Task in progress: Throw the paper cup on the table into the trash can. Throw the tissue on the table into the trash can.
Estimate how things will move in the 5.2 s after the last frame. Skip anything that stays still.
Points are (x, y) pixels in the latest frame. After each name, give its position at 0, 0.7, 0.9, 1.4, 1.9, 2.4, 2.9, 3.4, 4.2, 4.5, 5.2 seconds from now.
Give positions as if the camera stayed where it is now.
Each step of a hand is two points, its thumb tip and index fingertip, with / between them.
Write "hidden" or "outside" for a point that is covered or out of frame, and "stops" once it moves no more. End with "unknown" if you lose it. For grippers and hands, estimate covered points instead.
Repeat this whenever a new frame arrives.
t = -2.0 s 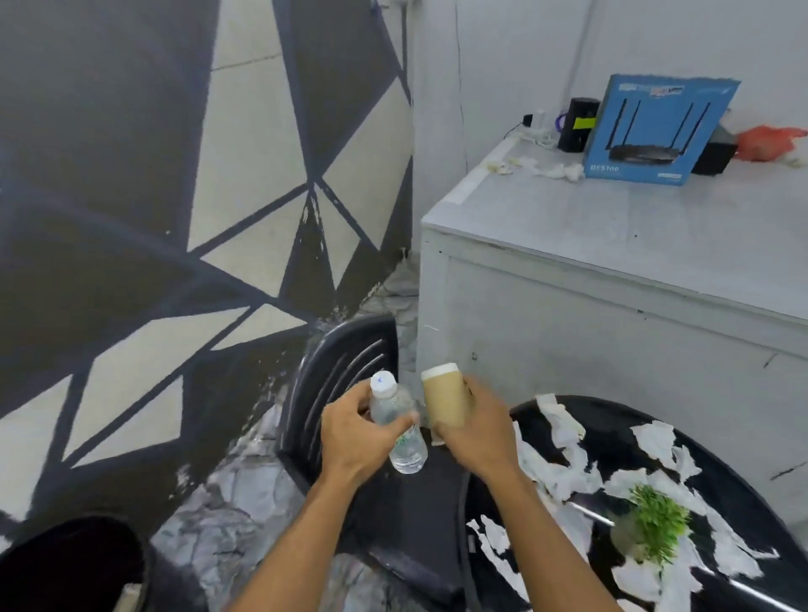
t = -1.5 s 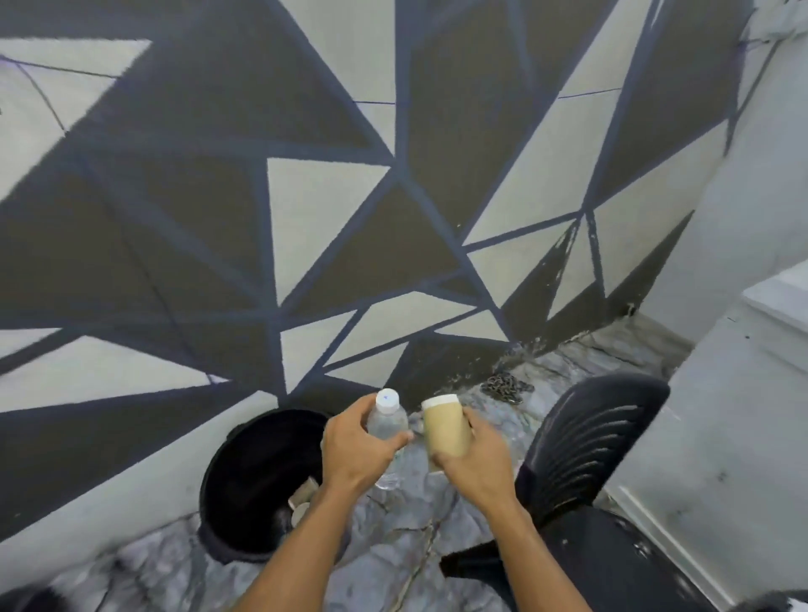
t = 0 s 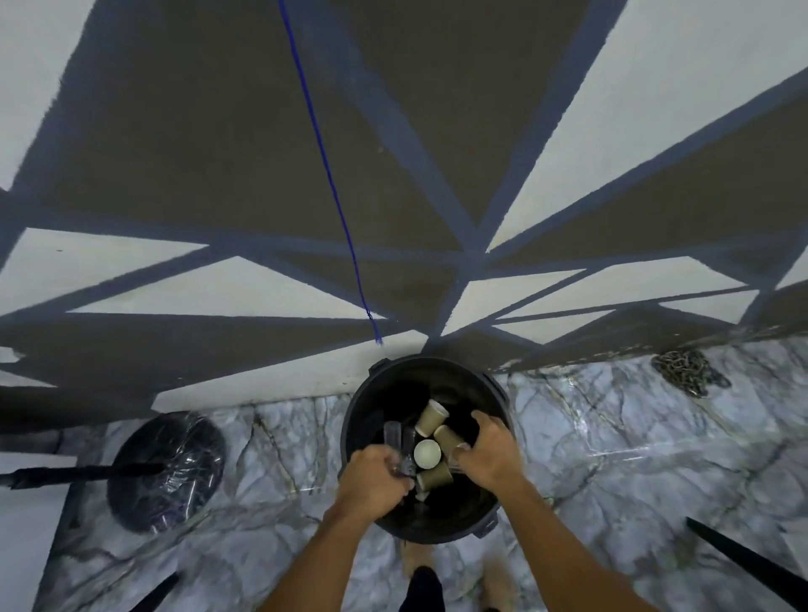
left hand: (414, 484)/(403, 470) (736, 577)/(737, 538) outside outside outside outside outside outside outside outside outside
right hand: (455, 447)/(473, 412) (773, 607)/(796, 566) outside outside outside outside outside outside outside outside outside

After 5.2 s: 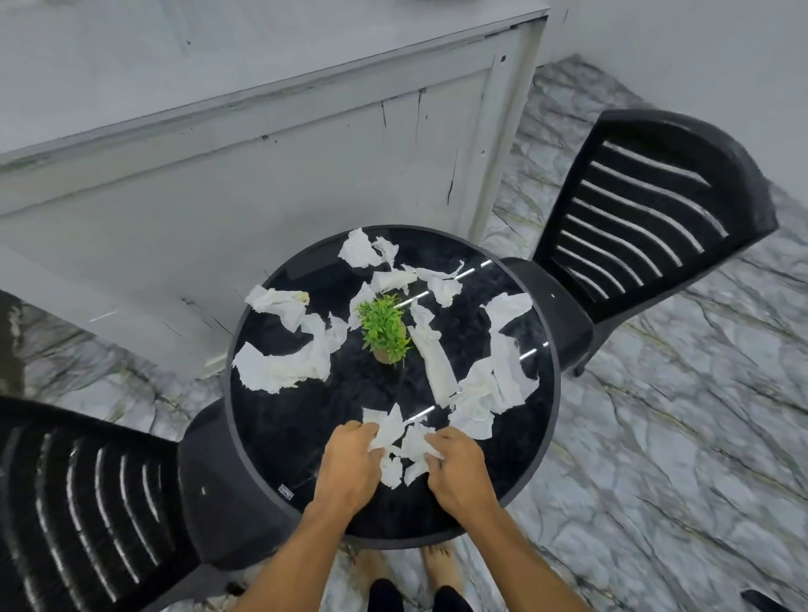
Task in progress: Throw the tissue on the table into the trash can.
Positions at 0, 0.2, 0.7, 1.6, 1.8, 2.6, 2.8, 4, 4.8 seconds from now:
crumpled white tissue bunch: (385, 433) (365, 437) outside hidden hidden outside outside hidden hidden
crumpled white tissue bunch: (419, 447) (402, 442) (233, 524) outside outside outside outside hidden hidden
left hand: (380, 444)/(375, 445) (362, 446)/(357, 443) outside outside outside outside outside outside outside
right hand: (433, 454)/(426, 443) (417, 445)/(408, 433) (245, 527)/(253, 527) outside outside outside outside outside outside/(309, 606)

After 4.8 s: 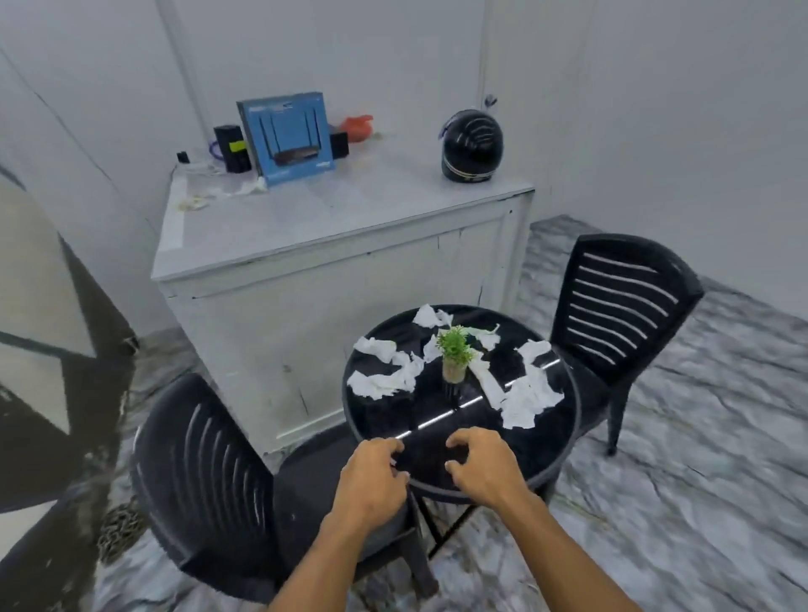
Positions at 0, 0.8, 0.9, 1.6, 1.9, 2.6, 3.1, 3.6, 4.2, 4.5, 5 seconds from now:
crumpled white tissue bunch: (486, 381) (486, 381) (486, 381) (494, 367) (491, 361) (490, 354) (466, 330) (489, 345) (504, 385) (496, 403) (448, 488)
crumpled white tissue bunch: (530, 394) (530, 394) (525, 394) (525, 401) (530, 375) (521, 359) (499, 349) (502, 346) (487, 372) (493, 373) (464, 441)
left hand: (408, 468)/(404, 442) (498, 390)/(493, 377) (495, 387)/(493, 373) (503, 362)/(508, 365) (499, 363)/(505, 363) (495, 353)/(497, 348) (478, 324)/(474, 320) (495, 337)/(487, 331) (514, 377)/(504, 373) (508, 397)/(496, 390) (465, 483)/(442, 477)
right hand: (446, 463)/(445, 444) (514, 395)/(525, 367) (513, 397)/(523, 365) (540, 387)/(527, 385) (538, 363)/(529, 357) (532, 342)/(520, 341) (506, 333)/(492, 335) (513, 335)/(502, 336) (498, 358)/(483, 363) (506, 359)/(488, 363) (476, 424)/(463, 430)

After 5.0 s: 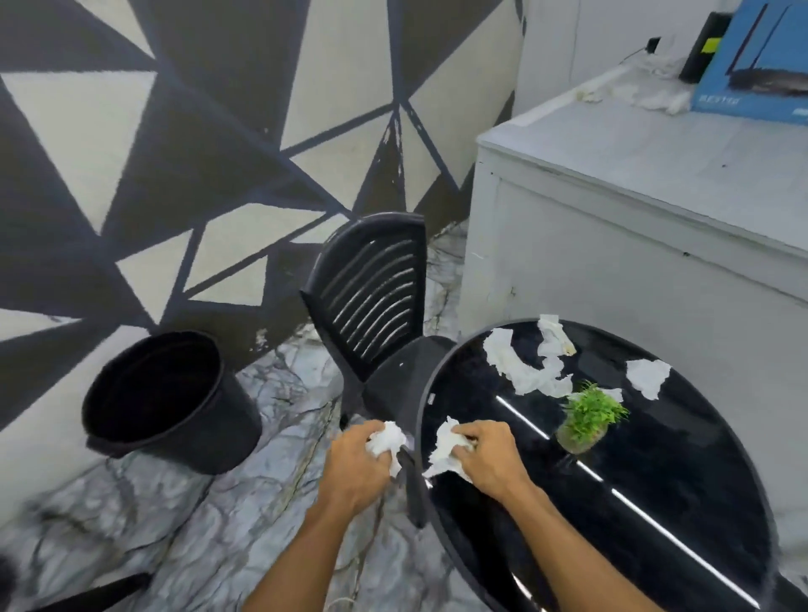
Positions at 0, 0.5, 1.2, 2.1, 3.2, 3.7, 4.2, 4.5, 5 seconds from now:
crumpled white tissue bunch: (388, 443) (196, 416) (80, 374) (150, 393) (164, 383) hidden hidden hidden hidden
crumpled white tissue bunch: (447, 450) (261, 400) (149, 343) (177, 375) (175, 367) hidden hidden hidden hidden
left hand: (386, 452)/(386, 428) (193, 425)/(188, 404) (80, 377)/(71, 368) (149, 395)/(147, 390) (148, 393)/(150, 390) (146, 305)/(152, 296) (275, 245)/(286, 232) (385, 308)/(405, 292) (459, 328)/(479, 317)
right hand: (464, 454)/(453, 442) (268, 396)/(265, 382) (148, 337)/(147, 329) (183, 371)/(183, 372) (180, 369)/(186, 370) (172, 301)/(178, 297) (291, 261)/(306, 253) (402, 337)/(427, 326) (474, 351)/(488, 349)

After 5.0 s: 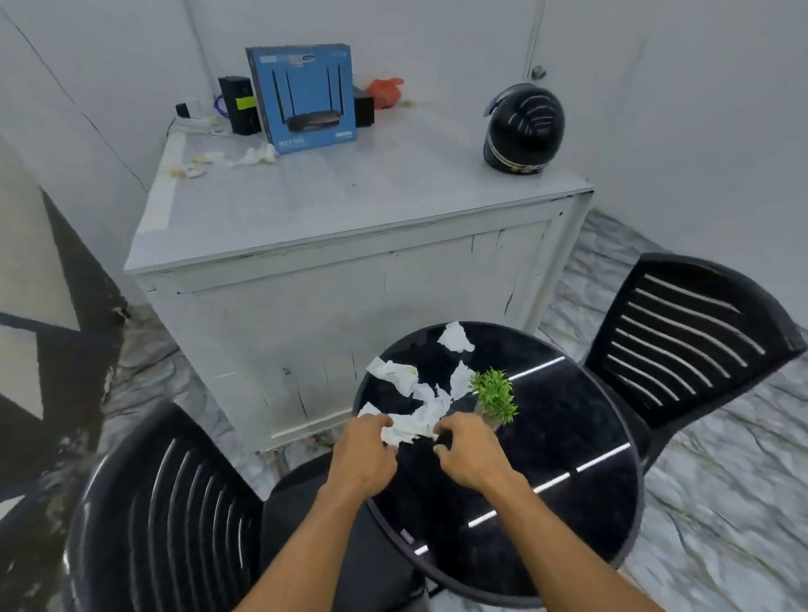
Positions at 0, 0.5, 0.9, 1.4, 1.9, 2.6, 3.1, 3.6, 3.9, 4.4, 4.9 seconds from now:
crumpled white tissue bunch: (401, 425) (393, 419) (394, 403) (413, 370) (417, 381) (451, 338) (465, 345) (453, 362) (435, 351) (289, 368) outside
crumpled white tissue bunch: (461, 380) (461, 380) (461, 380) (470, 377) (479, 374) (485, 359) (493, 364) (481, 362) (481, 334) (339, 345) outside
left hand: (395, 446)/(390, 419) (401, 424)/(384, 415) (374, 409)/(386, 402) (400, 372)/(404, 349) (400, 382)/(412, 382) (444, 341)/(443, 329) (450, 347)/(462, 335) (446, 368)/(449, 367) (429, 356)/(430, 354) (290, 381)/(297, 378) outside
right hand: (434, 447)/(432, 433) (417, 419)/(421, 402) (431, 403)/(426, 396) (449, 367)/(446, 362) (461, 369)/(451, 370) (497, 355)/(490, 347) (496, 373)/(497, 365) (507, 368)/(497, 371) (494, 341)/(489, 337) (352, 357)/(339, 346) outside

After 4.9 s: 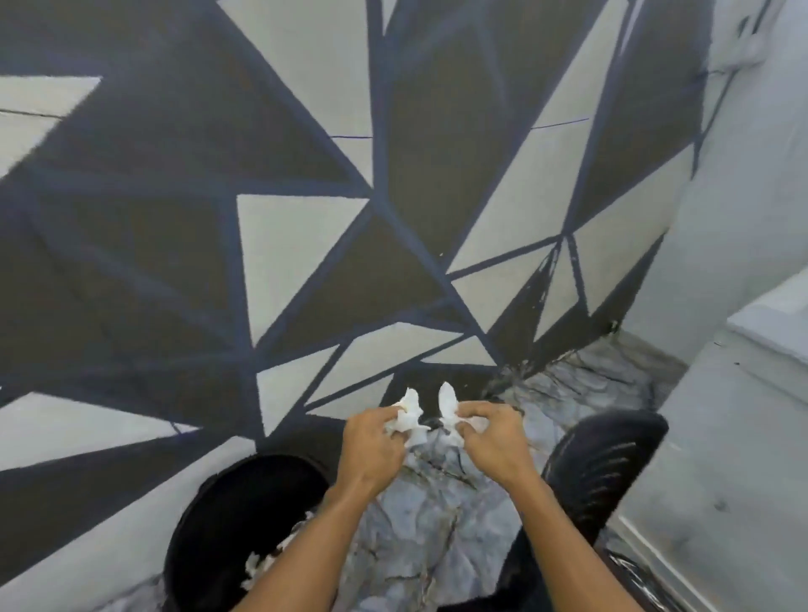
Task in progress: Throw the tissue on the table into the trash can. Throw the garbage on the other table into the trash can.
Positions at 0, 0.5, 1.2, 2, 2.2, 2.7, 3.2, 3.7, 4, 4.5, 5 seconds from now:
crumpled white tissue bunch: (408, 418) (260, 442) (238, 514) (276, 545) (269, 529) (269, 529) hidden hidden hidden hidden hidden
crumpled white tissue bunch: (453, 414) (298, 419) (271, 483) (292, 523) (285, 512) hidden hidden hidden hidden hidden hidden
left hand: (405, 432)/(408, 431) (259, 450)/(259, 439) (240, 522)/(234, 510) (292, 561)/(294, 555) (269, 557)/(271, 552) (179, 531)/(175, 524) outside unknown
right hand: (458, 428)/(451, 422) (312, 425)/(296, 427) (276, 492)/(272, 488) (300, 529)/(299, 521) (295, 517)/(292, 514) (205, 500)/(194, 500) outside unknown

